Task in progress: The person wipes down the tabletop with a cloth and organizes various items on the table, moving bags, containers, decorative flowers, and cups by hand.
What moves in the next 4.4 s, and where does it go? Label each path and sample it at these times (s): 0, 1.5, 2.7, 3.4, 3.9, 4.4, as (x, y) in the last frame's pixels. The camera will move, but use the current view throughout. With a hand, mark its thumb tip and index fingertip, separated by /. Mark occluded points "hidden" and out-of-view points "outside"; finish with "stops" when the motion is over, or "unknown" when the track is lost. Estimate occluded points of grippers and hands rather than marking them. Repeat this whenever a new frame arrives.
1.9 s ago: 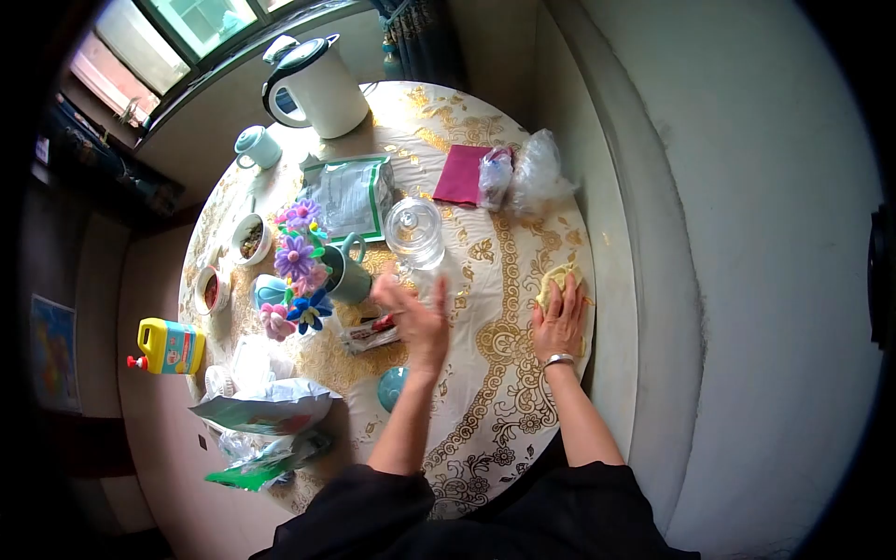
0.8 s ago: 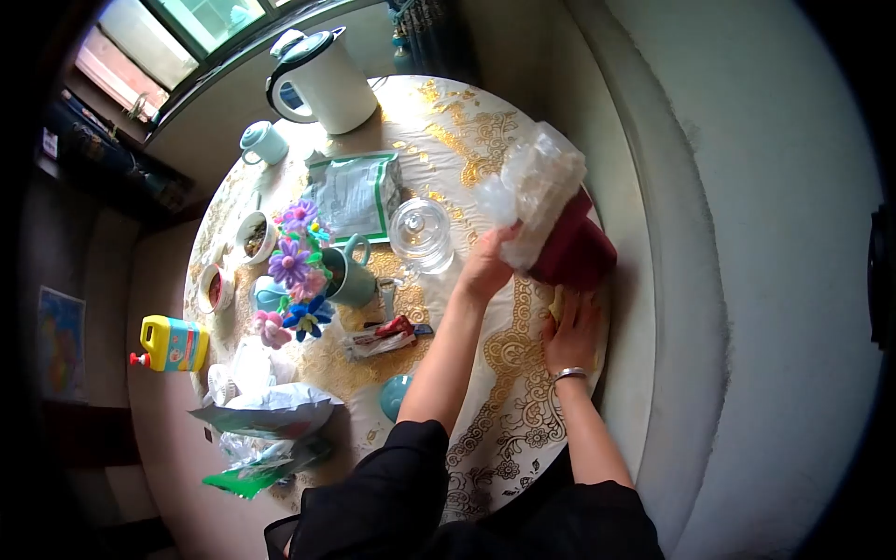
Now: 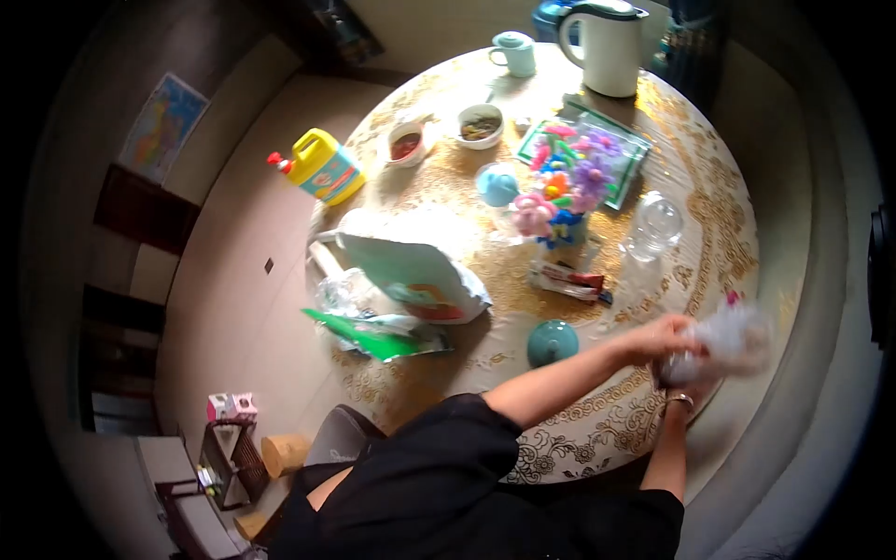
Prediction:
yellow cleaning cloth: hidden (708, 359) (744, 238) (637, 358) (633, 409) (626, 394)
bundle of clear and magenta plastic bags: (717, 346) (370, 211) stops
left hand: (697, 352)/(706, 347) (515, 413)/(528, 406) (521, 355)/(532, 321) stops
right hand: (685, 353)/(709, 340) (686, 365)/(707, 360) (732, 235)/(752, 226) (610, 361)/(625, 328) (660, 410)/(656, 390) (635, 384)/(627, 393)

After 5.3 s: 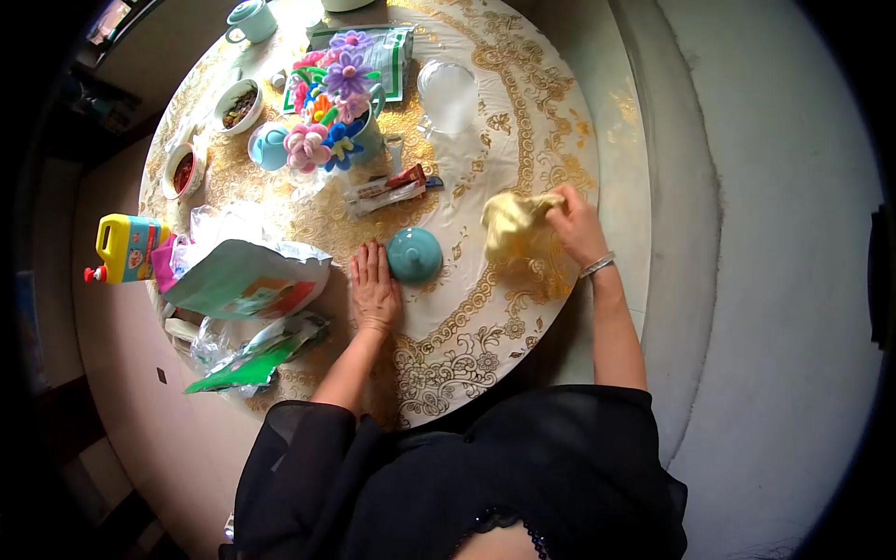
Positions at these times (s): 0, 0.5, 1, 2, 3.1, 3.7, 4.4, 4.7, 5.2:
yellow cleaning cloth: (518, 228) (519, 216) (508, 255) (568, 130) (576, 230) (556, 250) (556, 250) (552, 255) (562, 229)
right hand: (552, 207)/(552, 198) (535, 257)/(534, 251) (473, 268)/(536, 249) (553, 138)/(577, 118) (570, 246)/(568, 227) (589, 201)/(612, 176) (608, 192)/(616, 176) (559, 214)/(569, 205) (532, 233)/(558, 207)

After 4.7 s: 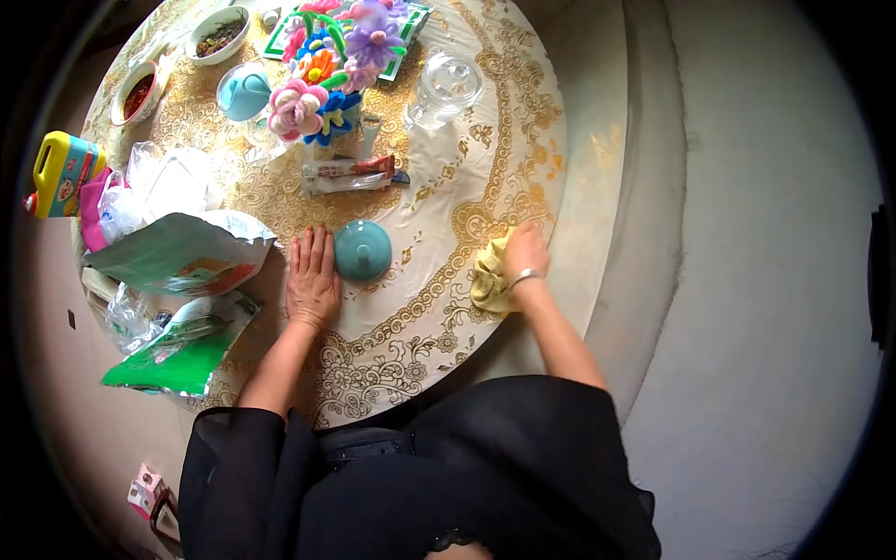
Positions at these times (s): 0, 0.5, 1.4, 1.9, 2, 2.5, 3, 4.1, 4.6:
yellow cleaning cloth: (496, 274) (514, 253) (551, 306) (550, 290) (554, 266) (565, 268) (556, 291) (590, 135) (538, 60)
right hand: (515, 238)/(526, 231) (486, 252)/(518, 233) (528, 292)/(538, 279) (535, 293)/(547, 281) (544, 273)/(556, 260) (547, 272)/(560, 254) (530, 291)/(540, 277) (577, 146)/(589, 139) (525, 60)/(536, 52)

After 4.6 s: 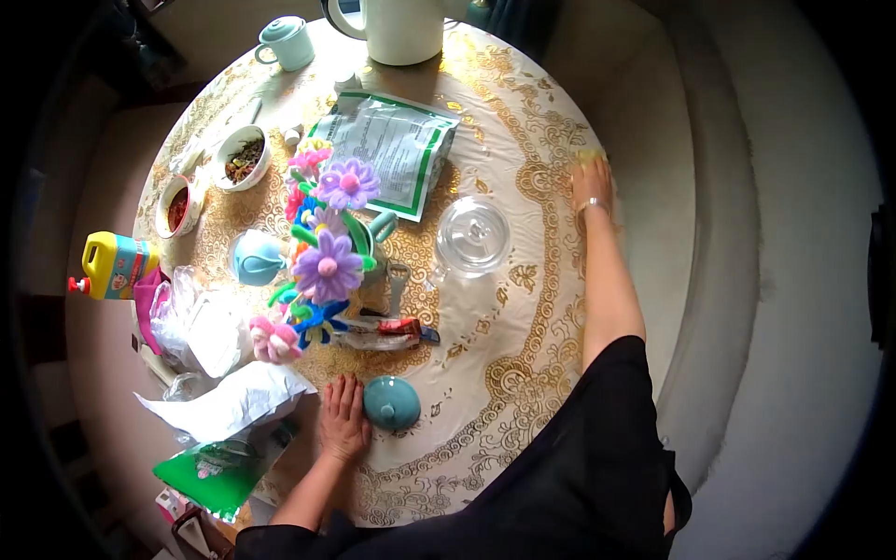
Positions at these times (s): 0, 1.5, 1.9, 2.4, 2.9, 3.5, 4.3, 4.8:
yellow cleaning cloth: (591, 162) (584, 195) (540, 269) (460, 448) (576, 264) (422, 495) (586, 259) (453, 444)
left hand: (363, 419)/(359, 384) (363, 418)/(358, 383) (365, 418)/(359, 386) (363, 416)/(371, 392) stops
right hand: (576, 164)/(589, 152) (567, 189)/(572, 167) (507, 277)/(507, 248) (434, 459)/(424, 438) (548, 254)/(561, 231) (400, 507)/(388, 488) (561, 259)/(575, 237) (423, 454)/(417, 427)

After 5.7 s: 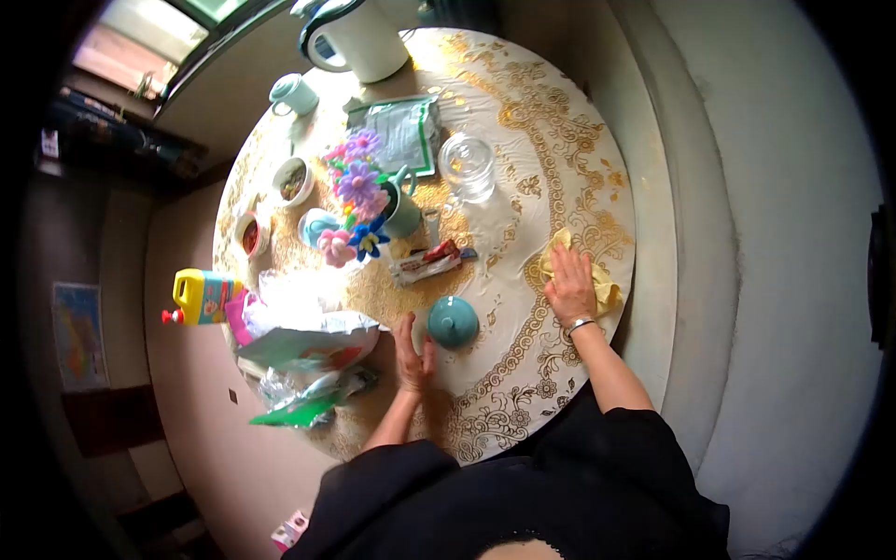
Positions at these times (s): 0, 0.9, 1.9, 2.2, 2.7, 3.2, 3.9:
yellow cleaning cloth: (580, 274) (584, 276) (584, 277) (585, 278) (585, 276) (582, 274) (595, 287)
clear lidded jar: (468, 165) (475, 173) (474, 170) (477, 170) (478, 169) (585, 149) (642, 160)
left hand: (430, 338)/(417, 311) (484, 196)/(482, 138) (478, 193)/(480, 134) (490, 198)/(474, 132) (485, 186)/(474, 137) (591, 170)/(597, 120) (626, 174)/(636, 138)

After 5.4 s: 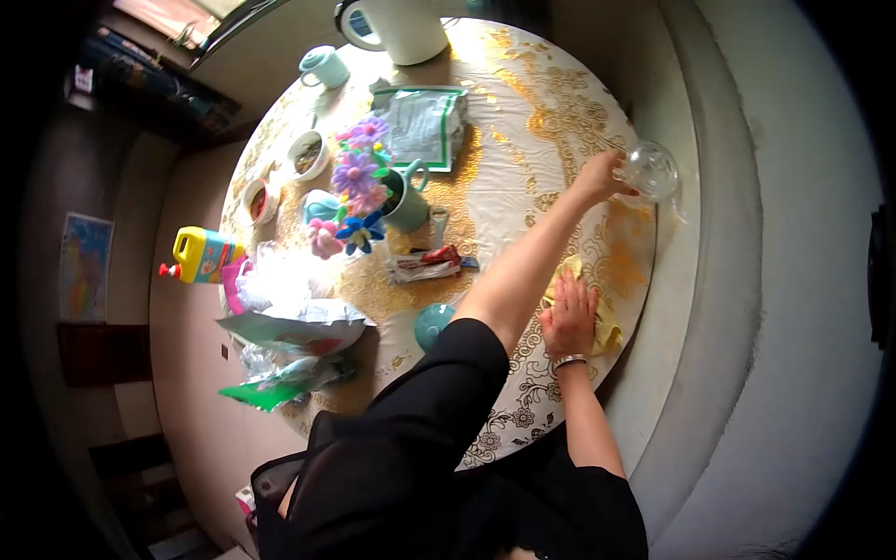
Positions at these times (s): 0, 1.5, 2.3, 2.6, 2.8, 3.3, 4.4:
clear lidded jar: (648, 172) (622, 185) (629, 185) stops
white and orange snack pouch: (298, 328) (298, 328) (277, 332) (249, 369) (452, 103) (656, 59) (682, 117)
left hand: (638, 195)/(629, 162) (612, 221)/(594, 182) (239, 351)/(235, 350) (124, 315)/(110, 296) outside (676, 19)/(681, 24) (670, 84)/(706, 51)

